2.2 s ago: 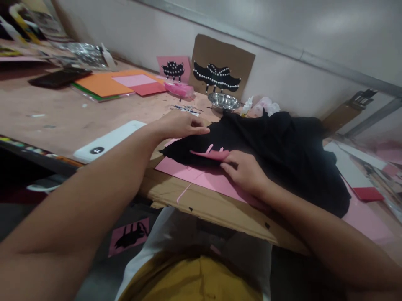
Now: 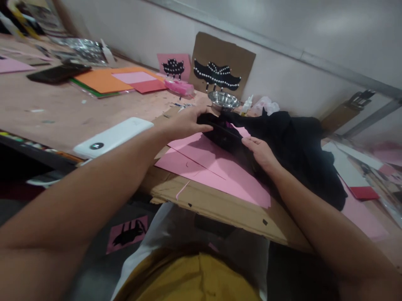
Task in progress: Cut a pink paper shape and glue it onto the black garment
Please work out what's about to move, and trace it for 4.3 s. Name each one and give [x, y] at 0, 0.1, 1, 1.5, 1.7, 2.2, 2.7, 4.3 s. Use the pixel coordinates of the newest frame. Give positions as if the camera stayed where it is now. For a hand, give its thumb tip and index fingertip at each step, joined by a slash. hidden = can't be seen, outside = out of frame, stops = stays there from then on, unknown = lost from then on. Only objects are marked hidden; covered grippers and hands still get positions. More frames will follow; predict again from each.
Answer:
pink paper cutout shape: [239, 130] [239, 130] [217, 147] [238, 123] [215, 136] [202, 151] [220, 132] [226, 147]
right hand: [240, 139]/[239, 142] [240, 139]/[239, 142] [231, 160]/[225, 166] [246, 140]/[251, 113] [233, 143]/[222, 140] [219, 159]/[215, 158] [232, 139]/[233, 132] [245, 104]/[247, 103]

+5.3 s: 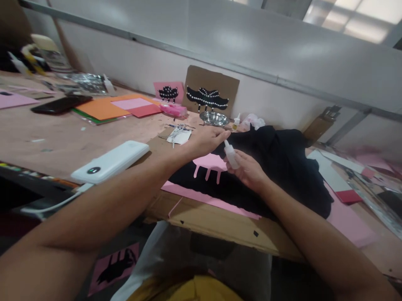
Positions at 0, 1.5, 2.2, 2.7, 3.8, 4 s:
small white glue bottle: [231, 156] [238, 150] [232, 157] [226, 150] [231, 165] [231, 165]
left hand: [230, 133]/[220, 145] [223, 137]/[219, 146] [234, 156]/[240, 151] [232, 151]/[234, 149] [243, 165]/[241, 162] [243, 164]/[242, 160]
right hand: [232, 152]/[227, 154] [233, 156]/[236, 152] [231, 157]/[225, 157] [243, 148]/[243, 142] [249, 152]/[249, 157] [250, 151]/[250, 154]

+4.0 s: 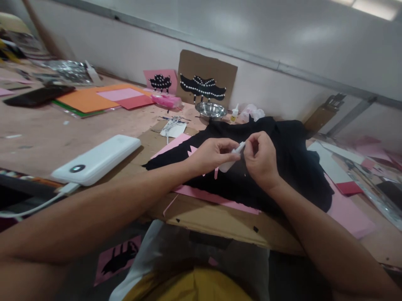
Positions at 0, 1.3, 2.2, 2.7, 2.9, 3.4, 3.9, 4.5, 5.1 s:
small white glue bottle: [229, 160] [228, 148] [226, 148] [229, 147] [226, 150] [227, 155] [225, 151] [219, 141] [215, 131]
left hand: [242, 158]/[241, 154] [238, 147]/[239, 144] [231, 155]/[234, 150] [237, 151]/[233, 144] [234, 145]/[233, 142] [237, 148]/[238, 150] [235, 142]/[235, 143] [226, 133]/[226, 130] [219, 121]/[218, 119]
right hand: [249, 144]/[250, 147] [249, 138]/[243, 140] [242, 149]/[242, 152] [242, 142]/[245, 149] [249, 138]/[245, 140] [244, 141]/[243, 143] [241, 143]/[243, 147] [230, 161]/[238, 164] [300, 280]/[269, 255]

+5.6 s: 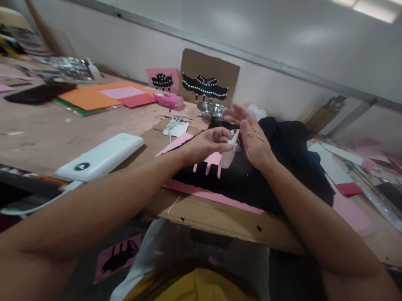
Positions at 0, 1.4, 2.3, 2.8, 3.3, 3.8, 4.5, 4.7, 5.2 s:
small white glue bottle: [229, 153] [235, 136] [236, 139] [229, 138] [218, 140] stops
left hand: [236, 150]/[232, 140] [230, 130]/[222, 131] [228, 176]/[221, 171] [223, 186]/[214, 175] [216, 186]/[214, 170] [215, 185]/[213, 169] [214, 184]/[212, 169] stops
right hand: [244, 120]/[230, 107] [232, 139]/[236, 133] [239, 134]/[243, 135] [227, 135]/[231, 131] [212, 144]/[214, 138] [210, 143]/[215, 137] [210, 142]/[216, 139] stops

